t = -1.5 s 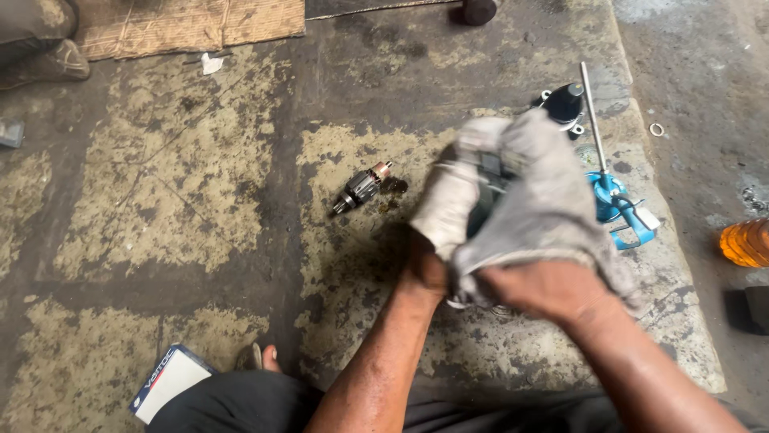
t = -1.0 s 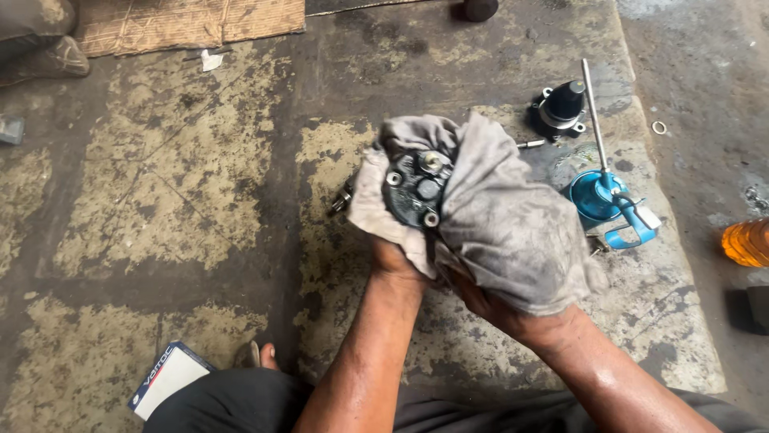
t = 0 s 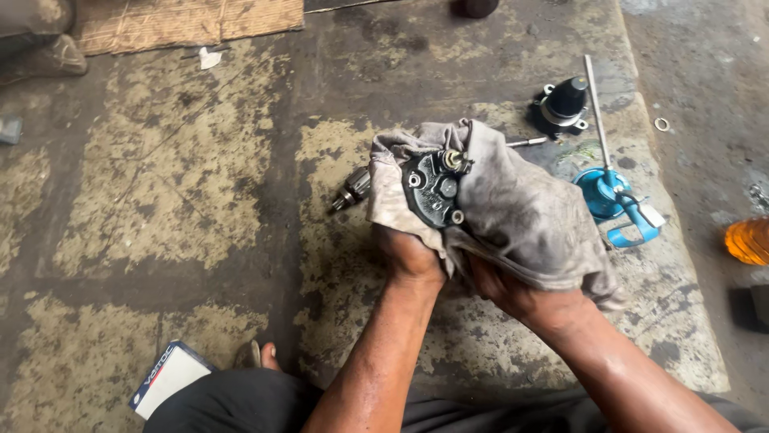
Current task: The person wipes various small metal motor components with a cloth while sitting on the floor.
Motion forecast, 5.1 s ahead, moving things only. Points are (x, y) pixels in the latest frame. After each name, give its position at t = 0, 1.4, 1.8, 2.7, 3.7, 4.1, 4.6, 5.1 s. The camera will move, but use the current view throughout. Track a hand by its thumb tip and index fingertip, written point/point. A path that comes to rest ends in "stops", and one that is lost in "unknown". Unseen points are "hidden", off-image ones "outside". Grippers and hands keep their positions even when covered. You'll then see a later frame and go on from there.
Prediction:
grey stained cloth rag: (507, 210) (497, 200) (497, 204) (462, 236) (503, 204) (505, 199) (476, 220) (481, 210)
round black motor end cap with terminal stud: (434, 189) hidden hidden (425, 168) (447, 200) (453, 198) hidden hidden
left hand: (379, 168)/(419, 140) (449, 191)/(467, 160) (429, 186)/(454, 162) (373, 170)/(411, 147) (401, 200)/(421, 176) (435, 216)/(420, 184) (409, 184)/(434, 154) (421, 189)/(451, 164)
right hand: (466, 246)/(470, 230) (441, 295)/(463, 219) (419, 323)/(449, 215) (430, 317)/(453, 221) (453, 242)/(471, 205) (455, 237)/(472, 197) (425, 297)/(432, 243) (411, 309)/(445, 222)

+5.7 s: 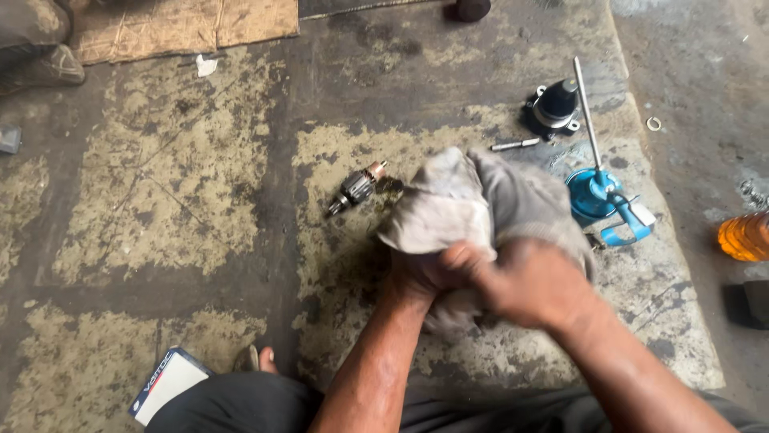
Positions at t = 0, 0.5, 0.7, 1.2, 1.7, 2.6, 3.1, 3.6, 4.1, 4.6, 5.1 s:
grey stained cloth rag: (487, 210) (485, 221) (507, 195) (497, 208) (494, 200) (504, 197) (505, 200) (496, 213) (493, 216) (488, 209) (493, 220)
round black motor end cap with terminal stud: hidden (456, 210) (426, 198) (441, 200) (440, 198) (453, 200) (459, 210) (425, 189) (390, 167) (420, 190) (418, 183)
left hand: (427, 178)/(466, 167) (397, 178)/(434, 165) (378, 171)/(416, 156) (379, 172)/(417, 153) (408, 179)/(430, 176) (402, 196)/(425, 196) (435, 191)/(443, 194) (434, 184)/(442, 194) (359, 152)/(395, 129) (405, 187)/(405, 157) (374, 155)/(415, 135)
right hand: (441, 262)/(478, 262) (542, 199)/(518, 162) (533, 210)/(521, 160) (477, 227)/(470, 200) (463, 232)/(471, 207) (505, 211)/(512, 189) (472, 206)/(480, 201) (464, 242)/(481, 242) (571, 191)/(566, 185) (462, 240)/(480, 210) (476, 246)/(468, 224)

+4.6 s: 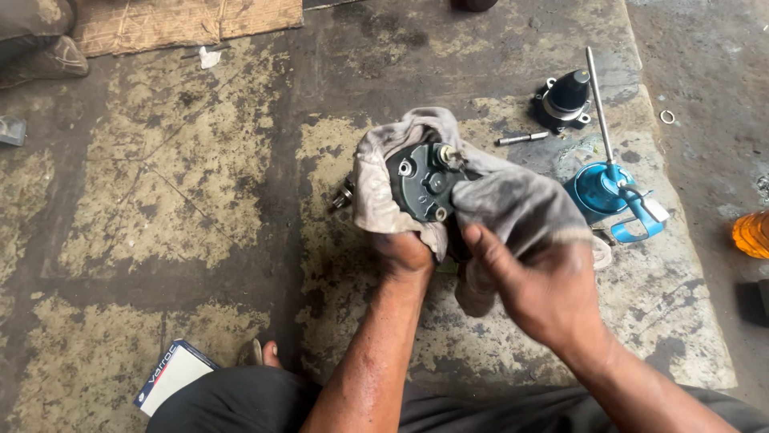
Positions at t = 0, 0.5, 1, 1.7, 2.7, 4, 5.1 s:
grey stained cloth rag: (495, 202) (500, 213) (503, 210) (493, 212) (495, 216) (452, 219) (500, 209)
round black motor end cap with terminal stud: (424, 182) (422, 175) (437, 189) (418, 181) (430, 185) (519, 221) (436, 195)
left hand: (410, 179)/(409, 147) (377, 146)/(420, 125) (395, 136)/(449, 138) (390, 137)/(437, 134) (387, 165)/(420, 152) (451, 181)/(481, 177) (391, 164)/(425, 154)
right hand: (468, 234)/(487, 203) (482, 240)/(474, 217) (484, 217)/(488, 197) (442, 305)/(463, 247) (435, 278)/(458, 212) (558, 219)/(459, 221) (415, 319)/(483, 205)

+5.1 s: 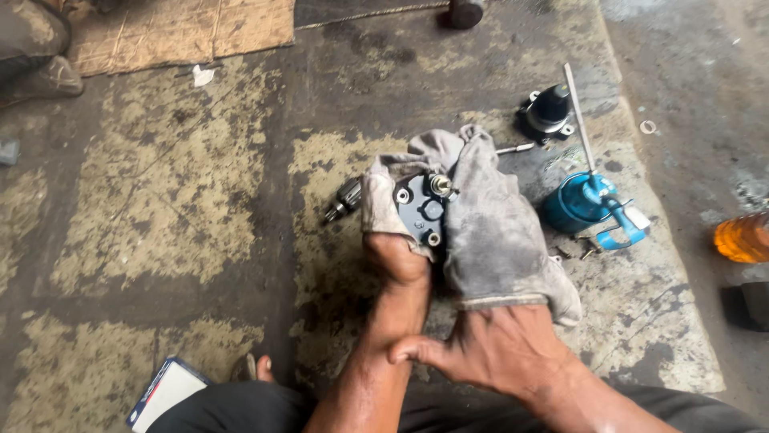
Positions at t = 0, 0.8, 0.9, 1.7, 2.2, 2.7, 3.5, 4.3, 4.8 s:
grey stained cloth rag: (483, 223) (489, 199) (461, 234) (462, 205) (492, 227) (494, 238) (489, 215) (534, 278) (530, 271)
round black motor end cap with terminal stud: (423, 209) (437, 218) (397, 209) (497, 181) (525, 283) (526, 306) (500, 276) (502, 213) (522, 217)
left hand: (379, 181)/(412, 171) (408, 190)/(414, 171) (355, 175)/(378, 158) (411, 197)/(431, 181) (410, 193)/(434, 186) (408, 190)/(436, 182) (483, 209)/(497, 208) (467, 229)/(475, 202) (473, 212)/(484, 212)
right hand: (404, 331)/(467, 219) (428, 315)/(455, 250) (404, 364)/(443, 248) (464, 254)/(498, 176) (525, 205)/(508, 154) (538, 184)/(479, 194) (501, 226)/(500, 207) (504, 273)/(492, 243) (506, 251)/(498, 227)

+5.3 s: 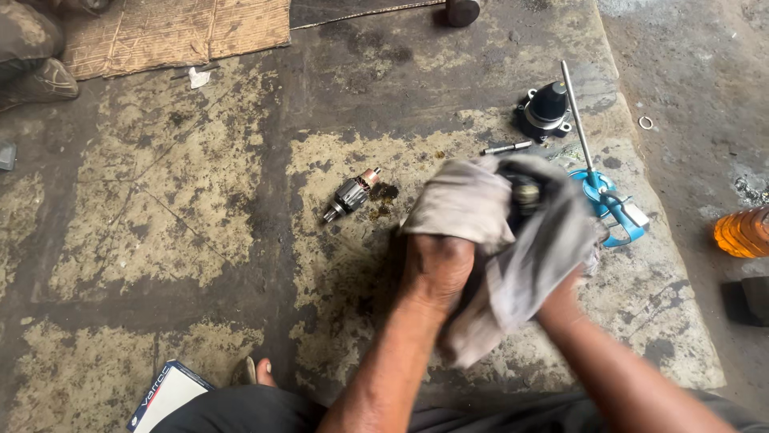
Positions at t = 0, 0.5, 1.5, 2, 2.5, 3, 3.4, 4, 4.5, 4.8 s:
grey stained cloth rag: (511, 247) (507, 248) (491, 255) (518, 245) (485, 248) (512, 255) (498, 241) (478, 224) (468, 212) (457, 230)
round black motor end cap with terminal stud: (523, 198) (512, 205) (450, 223) (489, 234) (446, 221) (473, 232) (454, 220) (449, 217) (460, 219) (410, 201)
left hand: (476, 202)/(483, 206) (484, 210)/(477, 196) (379, 186)/(408, 174) (433, 209)/(459, 196) (391, 202)/(421, 188) (421, 204)/(451, 191) (406, 195)/(442, 183) (384, 190)/(413, 184) (410, 199)/(423, 175) (368, 173)/(406, 166)
right hand: (513, 225)/(525, 208) (551, 203)/(540, 195) (512, 262)/(500, 242) (526, 194)/(517, 198) (483, 228)/(479, 216) (499, 201)/(500, 188) (474, 251)/(474, 222) (455, 277)/(464, 219) (469, 285)/(481, 244) (431, 328)/(441, 262)

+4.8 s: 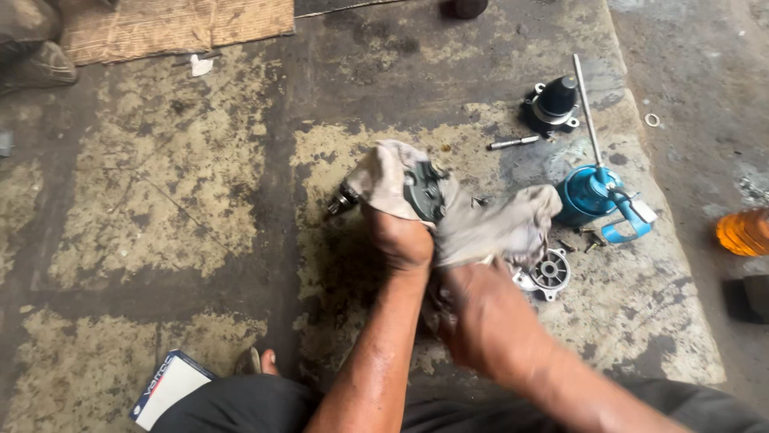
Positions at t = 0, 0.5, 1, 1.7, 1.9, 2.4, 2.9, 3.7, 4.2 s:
grey stained cloth rag: (469, 223) (460, 207) (457, 237) (474, 225) (491, 224) (486, 239) (488, 193) (469, 207) (492, 220)
round black motor end cap with terminal stud: (423, 192) (463, 207) (441, 200) (431, 206) (444, 213) (468, 218) hidden hidden hidden
left hand: (381, 163)/(419, 157) (426, 188)/(437, 159) (396, 170)/(438, 162) (373, 168)/(411, 159) (381, 170)/(413, 165) (395, 162)/(421, 163) (471, 174)/(473, 152) (471, 167)/(480, 156) (504, 183)/(517, 176)
right hand: (439, 320)/(450, 255) (452, 272)/(478, 201) (466, 287)/(458, 226) (469, 235)/(470, 218) (499, 196)/(522, 173) (458, 250)/(464, 180) (563, 149)/(508, 154) (524, 185)/(501, 186) (539, 167)/(532, 163)

